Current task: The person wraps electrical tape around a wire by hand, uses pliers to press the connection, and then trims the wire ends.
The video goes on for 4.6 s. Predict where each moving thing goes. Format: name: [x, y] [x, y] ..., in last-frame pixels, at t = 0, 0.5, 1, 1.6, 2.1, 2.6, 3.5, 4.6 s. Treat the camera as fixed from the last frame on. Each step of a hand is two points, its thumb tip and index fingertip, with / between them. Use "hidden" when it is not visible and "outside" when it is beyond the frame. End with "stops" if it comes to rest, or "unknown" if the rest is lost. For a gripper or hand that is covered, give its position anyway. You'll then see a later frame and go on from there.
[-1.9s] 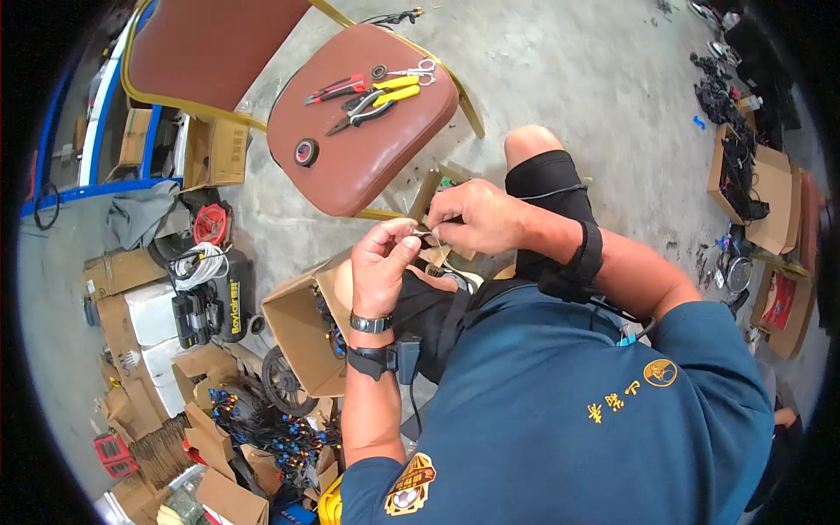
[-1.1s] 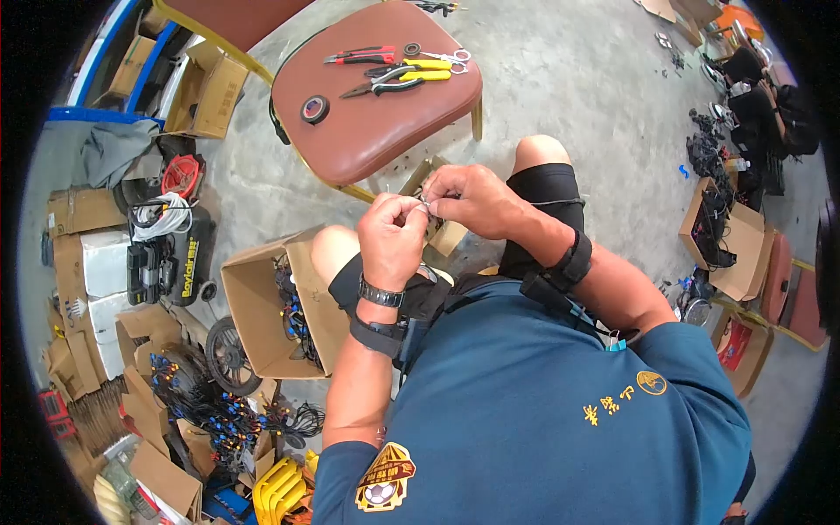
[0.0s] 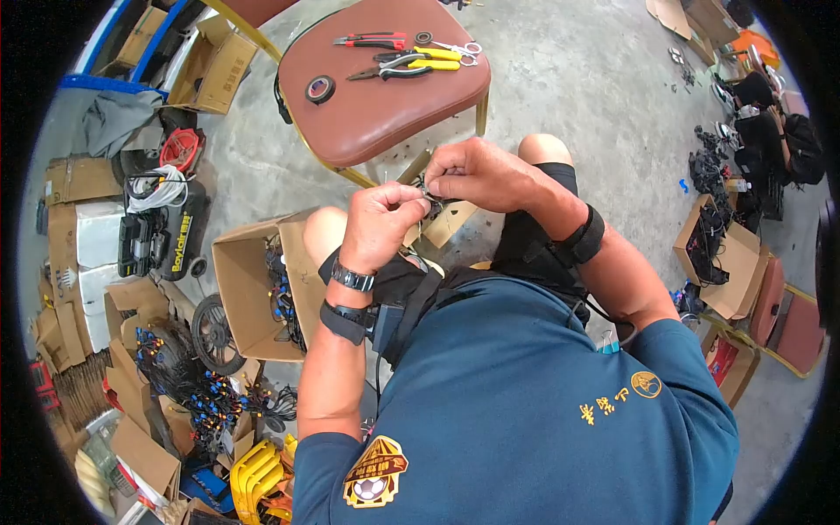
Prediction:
needle-nose pliers with black and gray handles: [387, 70] [387, 70] [380, 73] [481, 113] [482, 186] [473, 189] [473, 196] [461, 188]
black cable with exposed wire ends: [440, 199] [476, 200] [455, 184] [469, 182] [462, 192] [452, 195] [447, 202] [469, 215]
left hand: [423, 205]/[425, 203] [422, 209]/[422, 211] [412, 201]/[410, 204] [412, 195]/[410, 190] [422, 200]/[419, 194] [419, 200]/[416, 195] [422, 206]/[418, 206] [426, 229]/[423, 226]
right hand: [437, 192]/[437, 190] [429, 142]/[423, 134] [398, 69]/[383, 60] [485, 142]/[477, 139] [515, 207]/[501, 179] [512, 210]/[493, 178] [502, 217]/[490, 193] [480, 190]/[460, 170]

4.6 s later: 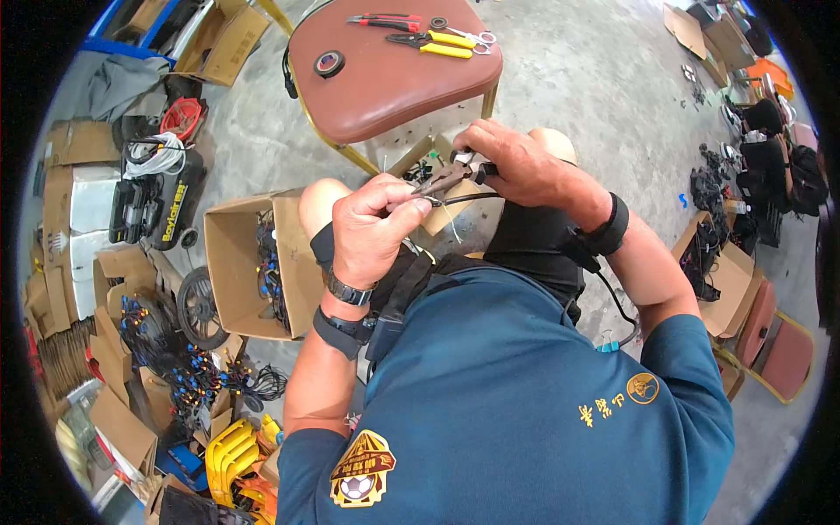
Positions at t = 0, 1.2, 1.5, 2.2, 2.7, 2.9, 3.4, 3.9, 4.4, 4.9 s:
needle-nose pliers with black and gray handles: [463, 169] [506, 177] [495, 176] [486, 167] [453, 159] [435, 148] [398, 64] stops
black cable with exposed wire ends: [470, 196] [470, 184] [464, 185] [457, 186] [483, 218] [481, 218] [456, 155] [424, 172] [432, 198] [446, 215]
left hand: [424, 205]/[422, 202] [424, 190]/[423, 193] [418, 189]/[418, 189] [418, 187]/[417, 191] [429, 231]/[424, 235] [420, 233]/[411, 235] [397, 171]/[394, 173] [413, 180]/[412, 179] [423, 197]/[424, 199] [413, 195]/[415, 194]
right hand: [483, 173]/[465, 151] [513, 192]/[526, 177] [506, 194]/[514, 176] [494, 179]/[495, 159] [453, 135]/[440, 127] [441, 122]/[414, 111] [403, 68]/[413, 46] [430, 165]/[413, 135] [446, 196]/[416, 160] [441, 234]/[402, 201]

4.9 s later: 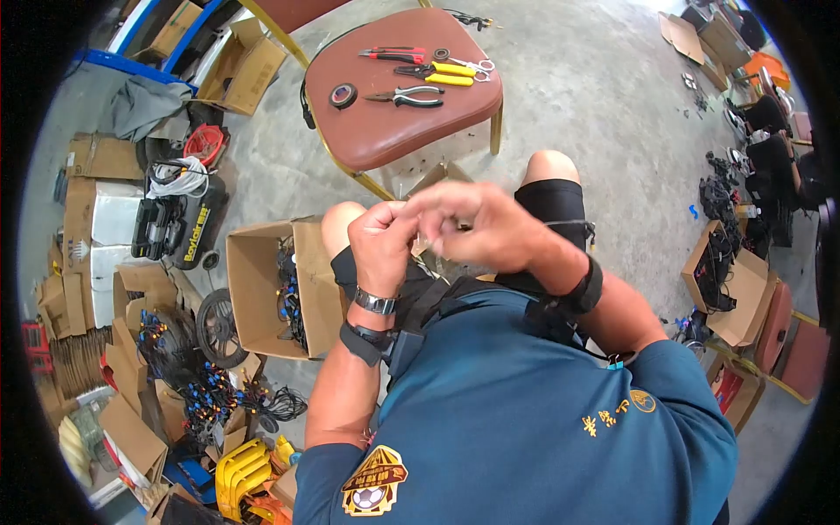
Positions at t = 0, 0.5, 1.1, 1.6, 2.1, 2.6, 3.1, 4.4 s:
black cable with exposed wire ends: [446, 228] [438, 206] [473, 203] [464, 210] [467, 219] [468, 215] [476, 203] [456, 198]
left hand: [417, 212]/[420, 212] [424, 205]/[428, 200] [432, 206]/[434, 203] [432, 214]/[436, 217] [436, 220]/[433, 216] [437, 206]/[440, 203] [434, 195]/[429, 172] [432, 206]/[433, 219]
right hand: [441, 244]/[405, 215] [442, 213]/[439, 203] [460, 176]/[457, 179] [453, 185]/[451, 188] [459, 193]/[456, 199] [460, 193]/[456, 198] [476, 180]/[463, 193] [477, 200]/[470, 195]

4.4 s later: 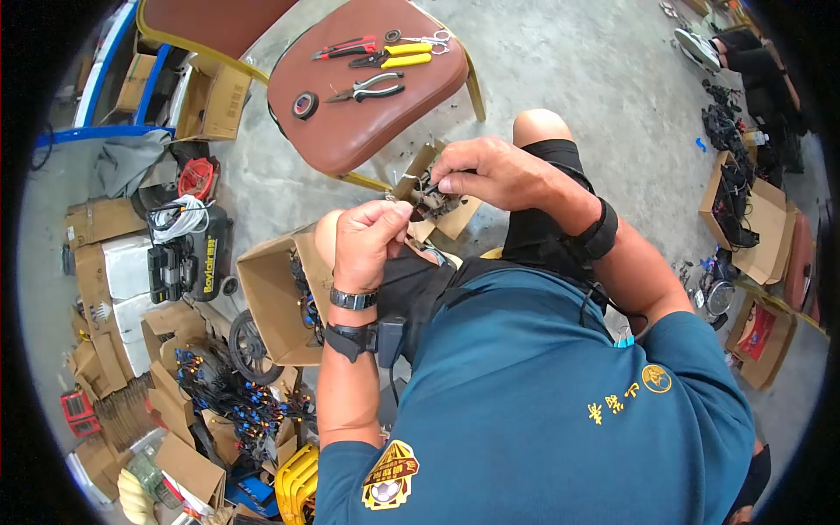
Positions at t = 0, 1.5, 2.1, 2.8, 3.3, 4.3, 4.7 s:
black cable with exposed wire ends: [427, 192] [460, 181] [463, 191] [478, 207] [476, 185] [447, 227] [437, 225]
left hand: [403, 206]/[408, 218] [405, 207]/[405, 200] [399, 197]/[404, 205] [423, 230]/[415, 216] [424, 216]/[411, 212] [416, 243]/[410, 233] [409, 242]/[406, 234]
right hand: [449, 189]/[441, 184] [426, 238]/[440, 234] [431, 269]/[444, 270] [424, 255]/[433, 257] [461, 231]/[445, 201] [406, 218]/[395, 213] [401, 209]/[394, 202]

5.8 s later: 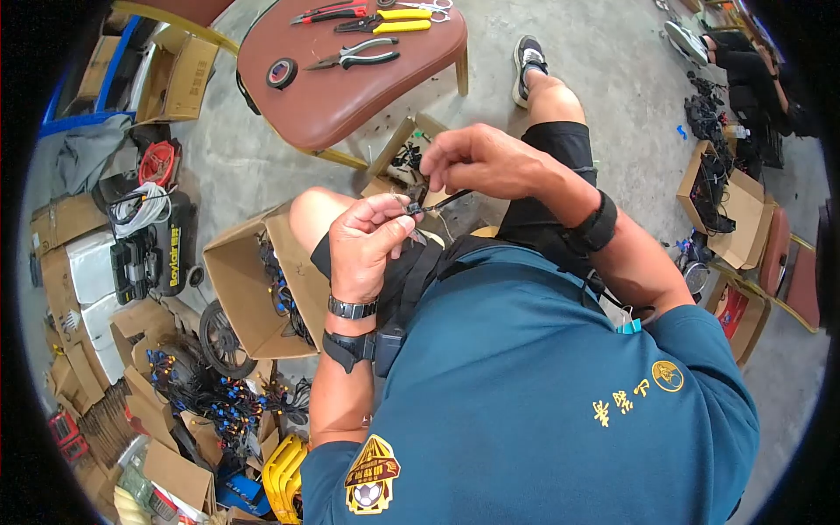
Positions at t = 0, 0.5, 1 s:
black cable with exposed wire ends: [450, 199] [426, 207] [428, 206]
left hand: [408, 220]/[404, 199] [404, 216]/[393, 182] [408, 211]/[388, 170]
right hand: [448, 178]/[428, 172] [448, 209]/[443, 203] [448, 209]/[443, 202]

